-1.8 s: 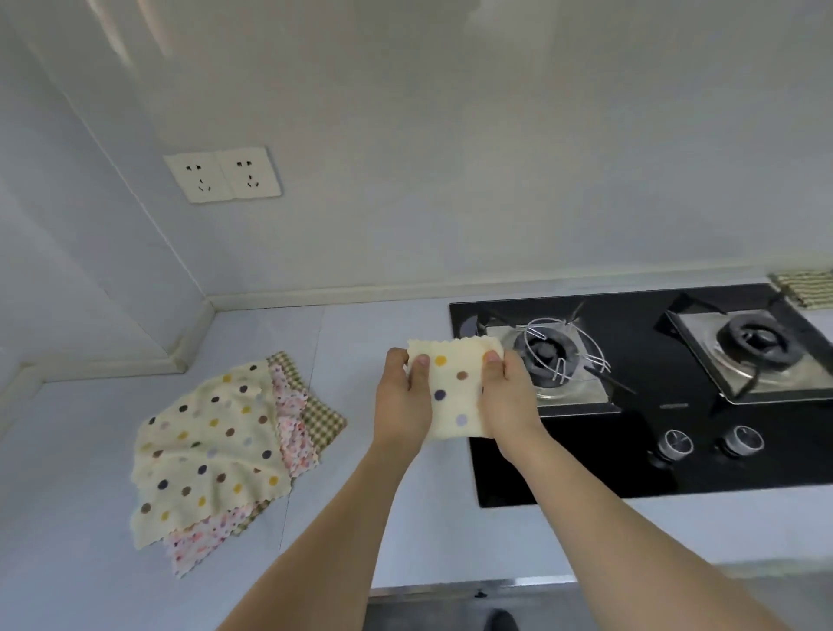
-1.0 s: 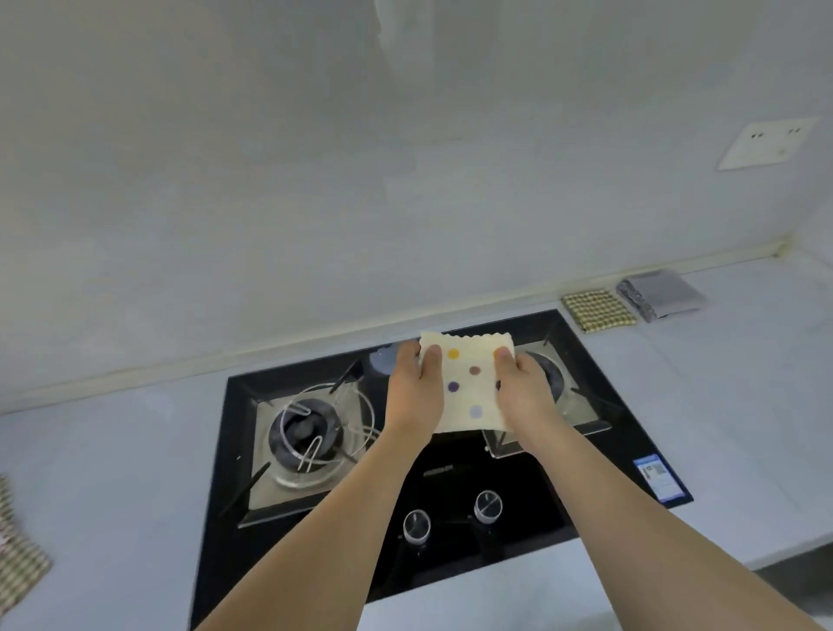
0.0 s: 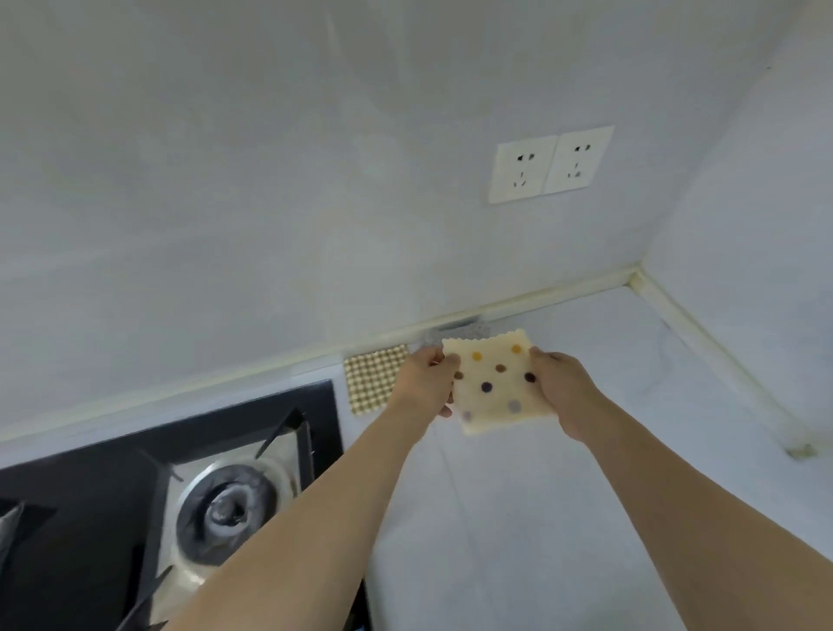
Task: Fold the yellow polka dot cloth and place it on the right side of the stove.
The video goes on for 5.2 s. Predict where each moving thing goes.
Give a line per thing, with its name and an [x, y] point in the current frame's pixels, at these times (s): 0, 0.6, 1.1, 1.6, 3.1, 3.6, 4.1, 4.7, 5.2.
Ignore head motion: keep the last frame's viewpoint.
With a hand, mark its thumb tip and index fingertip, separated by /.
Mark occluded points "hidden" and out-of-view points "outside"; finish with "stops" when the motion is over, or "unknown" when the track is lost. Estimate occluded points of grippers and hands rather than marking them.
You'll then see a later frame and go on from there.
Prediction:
yellow polka dot cloth: [495, 381] [537, 344] [550, 336] [550, 336] hidden hidden hidden hidden hidden
left hand: [452, 361]/[455, 371] [504, 309]/[503, 315] [462, 334]/[455, 321] [184, 423]/[186, 396] outside outside outside outside unknown
right hand: [536, 348]/[522, 363] [586, 313]/[587, 316] [514, 336]/[514, 315] [256, 424]/[264, 385] outside outside outside outside outside

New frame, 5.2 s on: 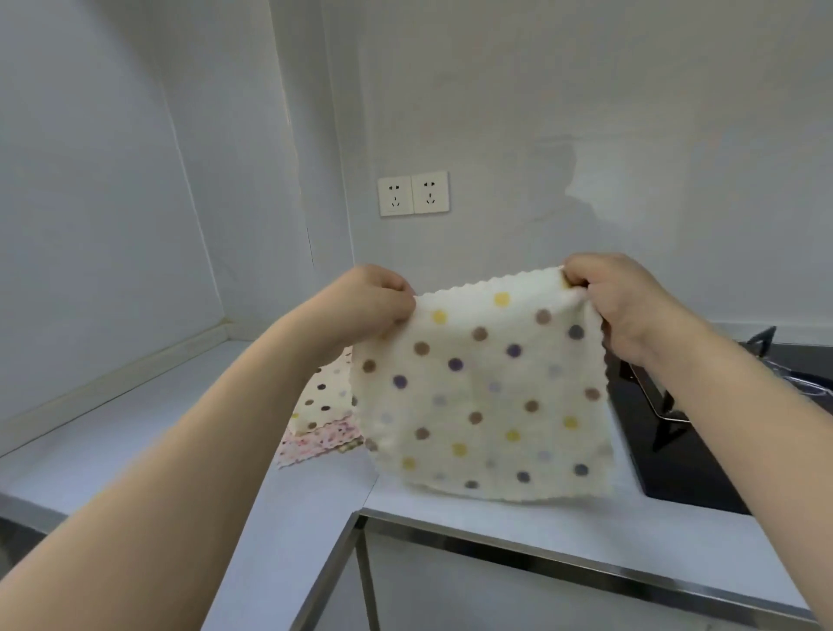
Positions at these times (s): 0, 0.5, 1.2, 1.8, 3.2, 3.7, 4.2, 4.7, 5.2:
yellow polka dot cloth: [482, 388] [484, 427] [493, 462] [490, 453] [506, 455] [505, 460] [495, 459] [482, 483] [501, 473]
left hand: [398, 308]/[410, 320] [417, 336]/[438, 335] [443, 505]/[447, 513] [424, 441]/[422, 441] [428, 420]/[420, 435] [477, 437]/[482, 434] [494, 474]/[476, 434] [427, 503]/[444, 454] [435, 491]/[441, 477]
right hand: [567, 285]/[582, 284] [586, 339]/[562, 340] [580, 486]/[558, 467] [550, 493]/[552, 462] [567, 378]/[557, 385] [558, 410]/[551, 405] [513, 444]/[511, 420] [516, 470]/[493, 442] [498, 487]/[534, 521]

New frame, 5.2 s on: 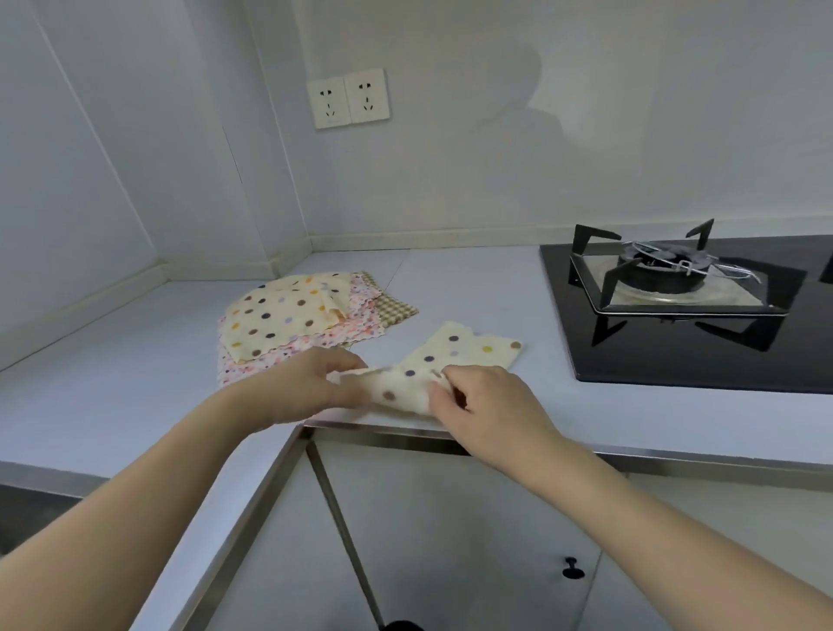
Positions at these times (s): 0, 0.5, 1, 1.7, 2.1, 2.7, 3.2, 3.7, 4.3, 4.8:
yellow polka dot cloth: [436, 371] [473, 342] [473, 334] [488, 329] [483, 334] [478, 338] [472, 332] [490, 256] [631, 19] outside
left hand: [374, 394]/[380, 382] [441, 323]/[438, 330] [430, 316]/[426, 324] [493, 372]/[466, 371] [488, 373]/[461, 356] [491, 371]/[467, 371] [474, 330]/[471, 329] [463, 239]/[466, 250] [569, 105]/[568, 129] outside
right hand: [431, 382]/[464, 408] [515, 332]/[529, 355] [505, 319]/[514, 339] [511, 328]/[521, 338] [512, 330]/[521, 331] [509, 336]/[518, 342] [503, 317]/[488, 295] [520, 255]/[509, 279] [666, 94]/[650, 125] outside

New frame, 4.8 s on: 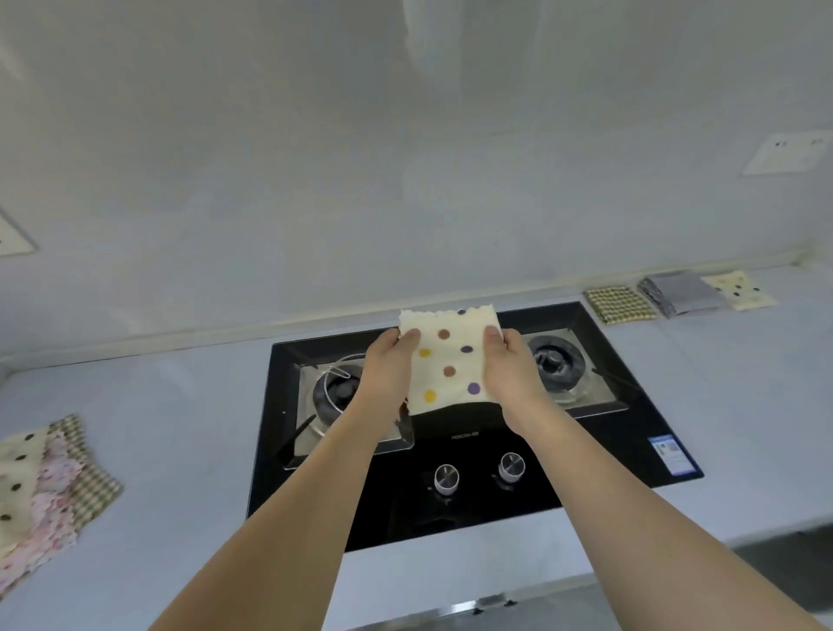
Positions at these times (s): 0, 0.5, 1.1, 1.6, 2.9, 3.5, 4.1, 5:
yellow polka dot cloth: [449, 358] [662, 327] [774, 283] [795, 255] [821, 254] hidden hidden hidden
yellow polka dot cloth: [17, 485] [17, 485] [17, 485] [17, 485] [17, 485] [17, 485] [17, 485] outside
left hand: [414, 333]/[425, 338] [600, 311]/[608, 314] [716, 283]/[720, 280] [739, 261]/[749, 258] [593, 286]/[579, 274] [425, 338]/[409, 323] [207, 397]/[202, 379] outside
right hand: [495, 324]/[485, 333] [667, 325]/[651, 332] [788, 304]/[777, 293] [812, 272]/[796, 262] [653, 291]/[642, 271] [493, 328]/[478, 302] [279, 378]/[268, 355] [0, 544]/outside

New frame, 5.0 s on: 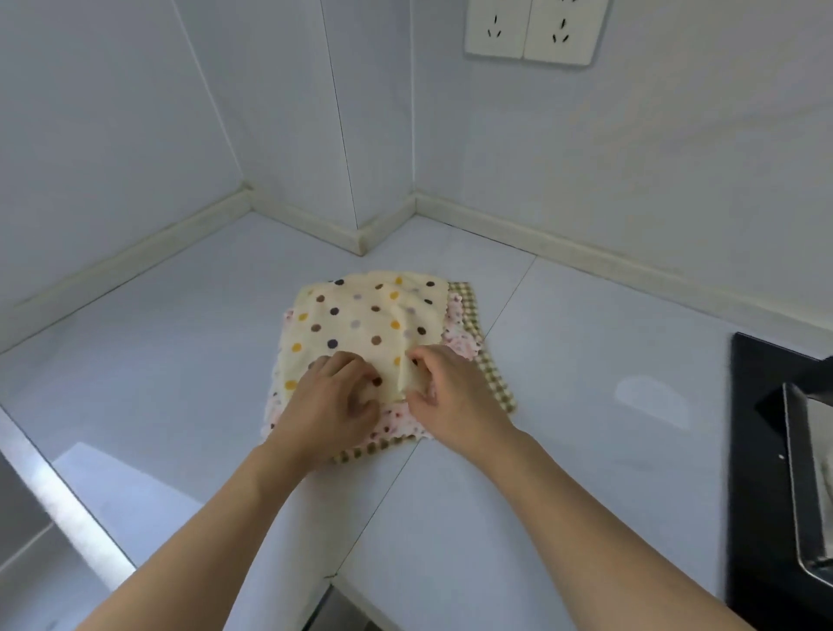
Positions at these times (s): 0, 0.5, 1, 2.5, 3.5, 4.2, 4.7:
yellow polka dot cloth: [364, 336] [375, 334] [481, 534] [508, 534] [514, 567] [533, 592] [560, 607]
left hand: [371, 403]/[375, 383] [327, 355]/[343, 354] [346, 399]/[354, 424] [419, 529]/[423, 542] [416, 547]/[412, 518] [423, 569]/[404, 569] [410, 526]/[401, 538]
right hand: [409, 389]/[407, 353] [457, 359]/[434, 350] [753, 512]/[735, 512] [591, 627]/[586, 598] outside outside outside

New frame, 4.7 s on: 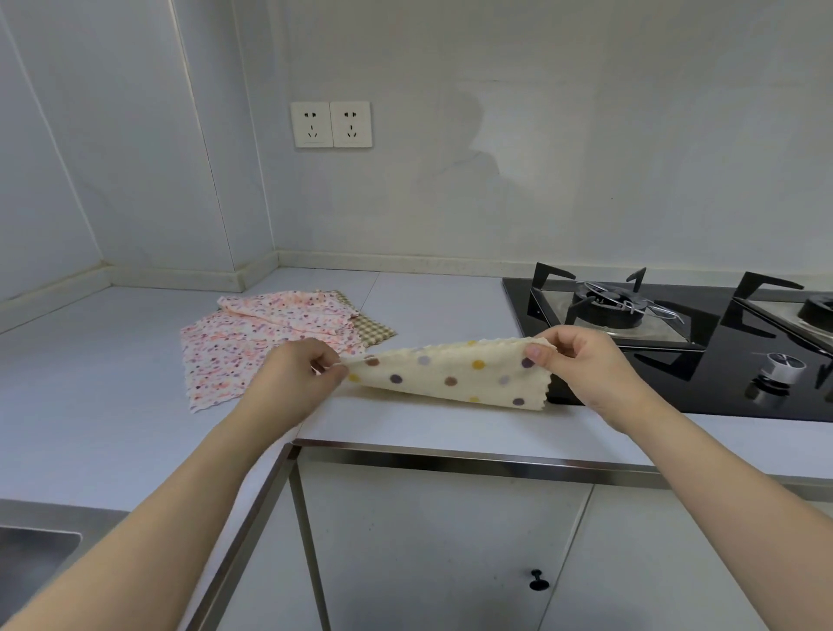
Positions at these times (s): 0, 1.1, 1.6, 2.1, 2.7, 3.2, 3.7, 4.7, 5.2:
yellow polka dot cloth: [449, 372] [448, 384] [431, 381] [438, 378] [446, 376] [479, 322] [442, 385] stops
left hand: [344, 366]/[340, 372] [351, 362]/[343, 356] [349, 361]/[352, 347] [416, 363]/[411, 362] [403, 376]/[405, 372] [434, 337]/[411, 318] [397, 383]/[390, 373] [461, 367]/[447, 362] [475, 384]/[458, 351]
right hand: [526, 345]/[525, 358] [537, 330]/[533, 342] [481, 327]/[481, 336] [491, 333]/[487, 336] [498, 304]/[493, 311] [576, 264]/[564, 255] [510, 320]/[497, 319] [480, 339]/[487, 349] [488, 339]/[498, 337]

